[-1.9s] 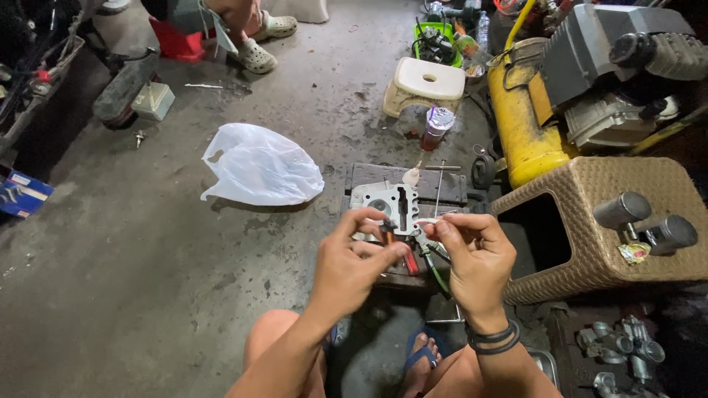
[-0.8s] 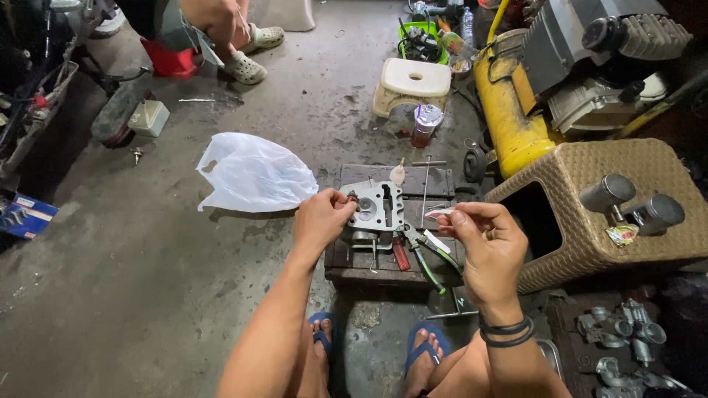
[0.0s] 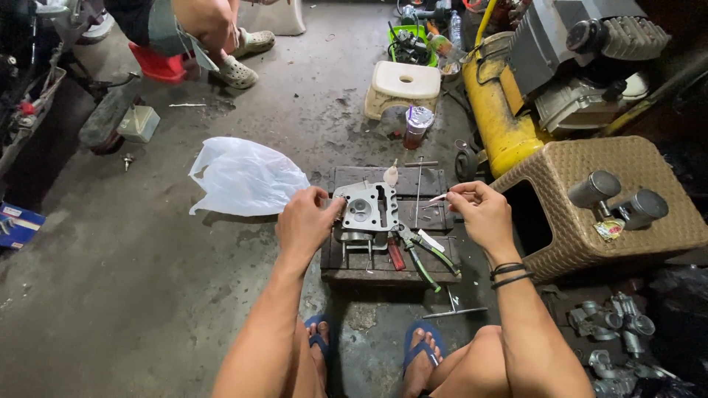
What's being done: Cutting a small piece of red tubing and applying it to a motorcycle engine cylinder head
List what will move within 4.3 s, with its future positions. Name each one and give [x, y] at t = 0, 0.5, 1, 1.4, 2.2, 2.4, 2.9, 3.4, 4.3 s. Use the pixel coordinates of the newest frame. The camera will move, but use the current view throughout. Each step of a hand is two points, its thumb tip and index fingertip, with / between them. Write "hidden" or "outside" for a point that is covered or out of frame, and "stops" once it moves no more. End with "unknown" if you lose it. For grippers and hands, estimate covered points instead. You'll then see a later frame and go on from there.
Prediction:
thin pinkish-white tubing strip: [438, 198] [402, 213] [401, 220] [402, 220] [403, 224] [414, 218] [411, 227] [420, 233] [424, 238]
left hand: [343, 201]/[326, 202] [396, 220]/[395, 211] [393, 224]/[393, 219] [395, 223]/[394, 220] [395, 226]/[393, 224] [383, 220]/[380, 217] [405, 226]/[404, 222] [411, 231]/[410, 229] [416, 236]/[415, 233]
right hand: [450, 198]/[452, 193] [410, 215]/[412, 207] [406, 224]/[409, 216] [407, 222]/[404, 221] [412, 227]/[411, 226] [426, 224]/[425, 224] [418, 233]/[419, 233] [429, 238]/[428, 228] [432, 243]/[432, 246]

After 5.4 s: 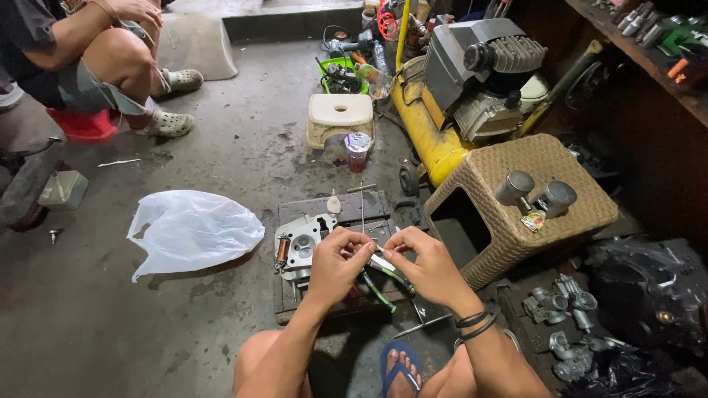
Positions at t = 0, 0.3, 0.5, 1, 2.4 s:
left hand: [373, 248]/[372, 245] [370, 244]/[369, 242] [374, 244]/[372, 239] [375, 241]/[374, 241] [347, 234]/[348, 217]

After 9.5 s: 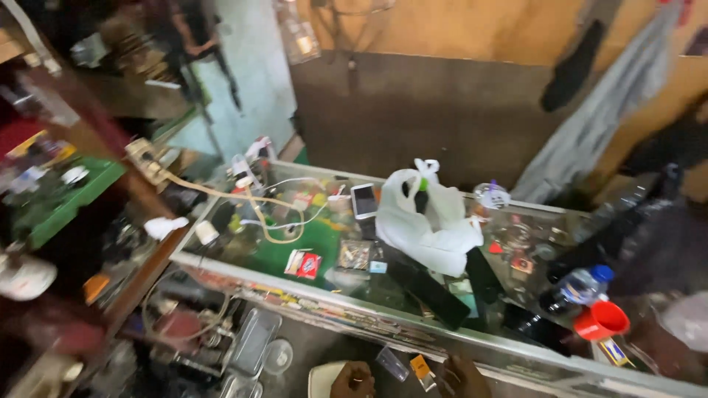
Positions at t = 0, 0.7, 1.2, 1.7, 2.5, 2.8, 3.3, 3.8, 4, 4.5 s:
white printed paper sheet: hidden hidden hidden [604, 332] [604, 332] [604, 332] [604, 332] [628, 330] [639, 329] [671, 334]
left hand: [369, 379]/[367, 371] [381, 368]/[385, 369] outside outside outside outside [697, 364]/[677, 361] outside/[707, 377] outside outside
right hand: [460, 356]/[452, 356] outside outside outside outside outside outside outside outside outside

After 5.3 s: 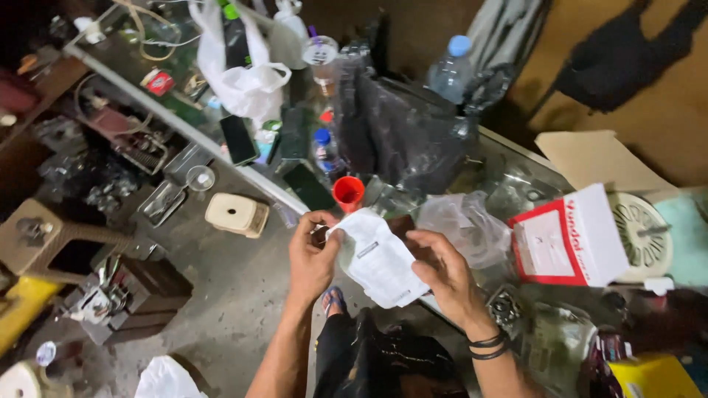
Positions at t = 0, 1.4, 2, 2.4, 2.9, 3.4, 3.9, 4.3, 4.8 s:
white printed paper sheet: [378, 260] [195, 259] [160, 238] [154, 238] [140, 256] [134, 247] [138, 252] [141, 243] [140, 246]
left hand: [340, 236]/[335, 221] [95, 273]/[85, 266] [62, 236]/[54, 234] [37, 231]/[33, 226] [11, 244]/[12, 239] [16, 241]/[7, 237] [21, 240]/[17, 238] [34, 242]/[24, 240] [30, 242]/[21, 239]
right hand: [413, 269]/[411, 241] [163, 225]/[164, 224] [74, 211]/[73, 215] [64, 221]/[57, 215] [47, 231]/[50, 232] [29, 224]/[35, 229] [34, 226]/[46, 231] stops

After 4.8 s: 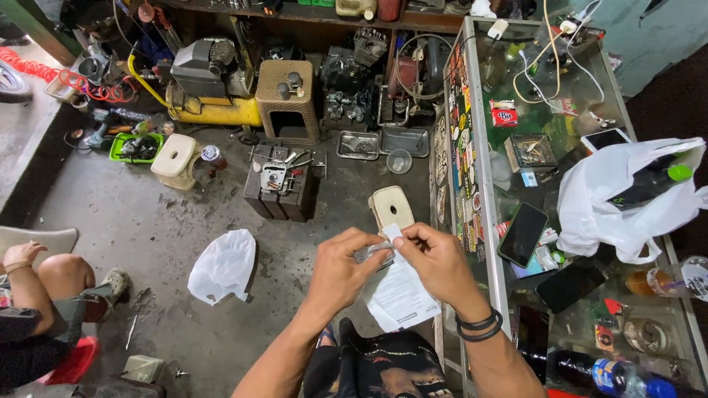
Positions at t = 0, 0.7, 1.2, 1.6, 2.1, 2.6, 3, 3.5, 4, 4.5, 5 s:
white printed paper sheet: [399, 291] [408, 294] [403, 298] [414, 306] [416, 311] [428, 319] [455, 273] [510, 191] [504, 158] hidden hidden
small torn white paper piece: hidden hidden hidden hidden hidden hidden hidden [381, 210] [366, 167] [299, 148] [299, 147]
left hand: [387, 255]/[386, 246] [386, 272]/[393, 259] [356, 237]/[360, 212] [393, 273]/[399, 261] [396, 278]/[401, 262] [404, 284]/[408, 272] [400, 257]/[406, 249] [378, 209]/[381, 205] [365, 161]/[366, 160] [297, 144]/[294, 146] [298, 150]/[295, 155]
right hand: [398, 242]/[396, 246] [399, 239]/[399, 240] [411, 266]/[406, 265] [414, 272]/[415, 271] [416, 283]/[418, 286] [422, 289]/[430, 298] [468, 252]/[460, 246] [531, 186]/[527, 185] [387, 158]/[388, 156] [296, 136]/[296, 137] [290, 129]/[290, 134]

